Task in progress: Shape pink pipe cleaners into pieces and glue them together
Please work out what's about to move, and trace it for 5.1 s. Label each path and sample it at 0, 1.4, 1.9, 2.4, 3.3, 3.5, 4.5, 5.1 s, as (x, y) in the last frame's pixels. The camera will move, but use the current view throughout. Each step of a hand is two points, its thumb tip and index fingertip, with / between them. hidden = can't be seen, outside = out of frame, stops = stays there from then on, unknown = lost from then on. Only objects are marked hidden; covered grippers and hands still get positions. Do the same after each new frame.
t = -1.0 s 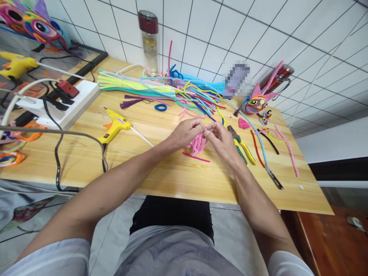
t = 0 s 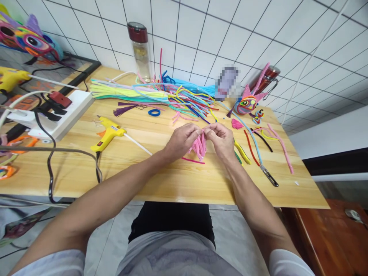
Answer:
pink pipe cleaner bundle: (199, 144) (195, 145) (190, 146) (191, 142) (193, 140) (195, 139) (200, 126) (197, 129)
left hand: (200, 131)/(199, 138) (201, 130)/(197, 134) (194, 132)/(192, 136) (193, 129)/(194, 131) (199, 130)/(195, 126) (201, 133)/(198, 125) (202, 133)/(201, 131) (195, 128)/(192, 133)
right hand: (205, 128)/(204, 131) (200, 131)/(200, 132) (197, 134)/(201, 141) (198, 130)/(203, 141) (197, 133)/(200, 138) (197, 132)/(201, 136) (202, 125)/(205, 130) (201, 128)/(202, 131)

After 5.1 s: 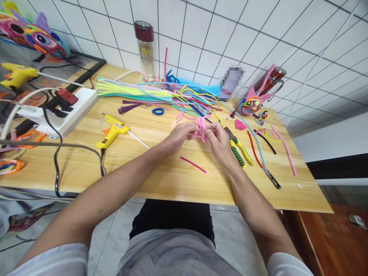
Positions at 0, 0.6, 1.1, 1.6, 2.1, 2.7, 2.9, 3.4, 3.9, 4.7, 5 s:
pink pipe cleaner bundle: (200, 129) (207, 129) (193, 132) (209, 127) (215, 129) (216, 135) (220, 134) (218, 128) (209, 128) stops
crinkled pink pipe cleaner piece: hidden hidden hidden hidden (193, 127) (187, 118) (171, 102) (190, 117) (171, 125) stops
left hand: (198, 128)/(196, 132) (192, 120)/(189, 125) (190, 104)/(190, 110) (203, 121)/(199, 121) (200, 126)/(198, 130) (192, 112)/(188, 117) (180, 100)/(177, 106) (197, 126)/(192, 119) (202, 127)/(196, 131) (207, 130)/(199, 132) (205, 128)/(196, 129)
right hand: (205, 129)/(206, 131) (210, 124)/(211, 129) (199, 136)/(195, 139) (217, 122)/(213, 122) (216, 121)/(213, 127) (212, 124)/(212, 128) (223, 114)/(213, 128) (219, 118)/(215, 120) (208, 126)/(206, 127) (212, 123)/(208, 124) (214, 122)/(206, 121)

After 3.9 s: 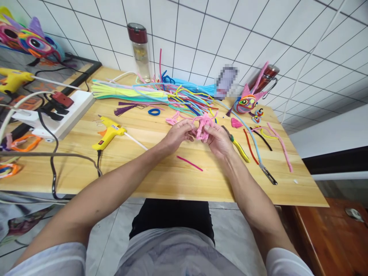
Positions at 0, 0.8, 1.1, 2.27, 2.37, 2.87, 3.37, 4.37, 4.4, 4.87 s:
pink pipe cleaner bundle: (204, 127) (203, 132) (204, 129) (201, 124) (202, 125) (205, 130) (202, 129) (194, 135) (194, 134) (201, 134)
left hand: (197, 126)/(191, 130) (201, 129)/(194, 131) (200, 127)/(191, 128) (196, 133)/(195, 137) (199, 132)/(198, 138) (198, 124)/(195, 131) (204, 135)/(200, 135) (199, 127)/(194, 140) (199, 127)/(194, 140) (195, 122)/(191, 133)
right hand: (203, 125)/(201, 126) (207, 122)/(203, 123) (208, 121)/(202, 120) (198, 129)/(197, 119) (196, 130)/(197, 120) (201, 123)/(201, 127) (195, 131)/(196, 130) (191, 132)/(193, 135) (192, 132)/(193, 135) (197, 131)/(196, 128)

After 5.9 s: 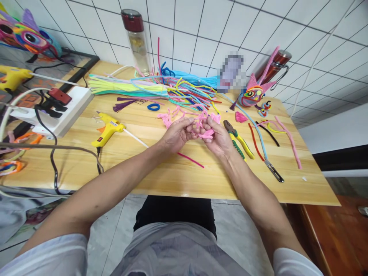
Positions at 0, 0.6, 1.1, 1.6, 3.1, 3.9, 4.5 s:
pink pipe cleaner bundle: (206, 126) (202, 131) (200, 128) (204, 126) (206, 127) (198, 130) (192, 131)
left hand: (196, 117)/(193, 125) (203, 128)/(194, 133) (195, 121)/(189, 127) (195, 118)/(191, 127) (200, 129)/(197, 134) (189, 120)/(188, 126) (190, 112)/(185, 122)
right hand: (205, 113)/(206, 123) (197, 125)/(202, 129) (199, 123)/(200, 122) (206, 116)/(208, 117) (204, 122)/(207, 118) (198, 127)/(200, 123) (191, 133)/(195, 129)

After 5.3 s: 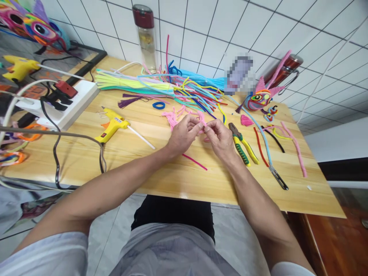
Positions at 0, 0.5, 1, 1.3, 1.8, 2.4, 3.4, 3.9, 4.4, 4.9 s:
pink pipe cleaner bundle: (201, 123) (202, 126) (201, 128) (204, 129) (208, 130) (203, 132) (207, 137) (205, 134) (204, 136) (206, 126)
left hand: (204, 124)/(199, 125) (205, 129)/(203, 133) (203, 131)/(201, 135) (206, 130)/(203, 136) (212, 130)/(205, 137) (209, 129)/(207, 131) (209, 128)/(201, 134) (203, 127)/(197, 128) (203, 128)/(201, 132) (207, 128)/(203, 135)
right hand: (203, 127)/(205, 130) (206, 127)/(205, 131) (205, 130)/(202, 132) (208, 129)/(205, 134) (212, 128)/(210, 132) (211, 129)/(210, 132) (208, 124)/(208, 133) (208, 124)/(207, 130) (206, 128)/(201, 132) (213, 124)/(206, 124)

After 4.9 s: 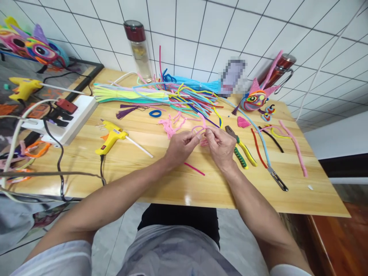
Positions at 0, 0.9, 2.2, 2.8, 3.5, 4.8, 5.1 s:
pink pipe cleaner bundle: (201, 133) (189, 122) (182, 119) (184, 121) (190, 134) (196, 153) (196, 154)
yellow and green pliers: (237, 145) (237, 145) (209, 147) (205, 150) (218, 169) (227, 179) (229, 181)
left hand: (202, 136)/(198, 142) (197, 129)/(191, 132) (188, 127)/(190, 133) (186, 131)/(188, 136) (188, 145)/(192, 146) (192, 160)/(201, 161) (191, 159)/(205, 159)
right hand: (207, 131)/(201, 131) (202, 138)/(202, 127) (209, 161)/(201, 159) (205, 164)/(198, 162) (223, 184)/(219, 183) (237, 184)/(224, 181) (236, 183)/(224, 183)

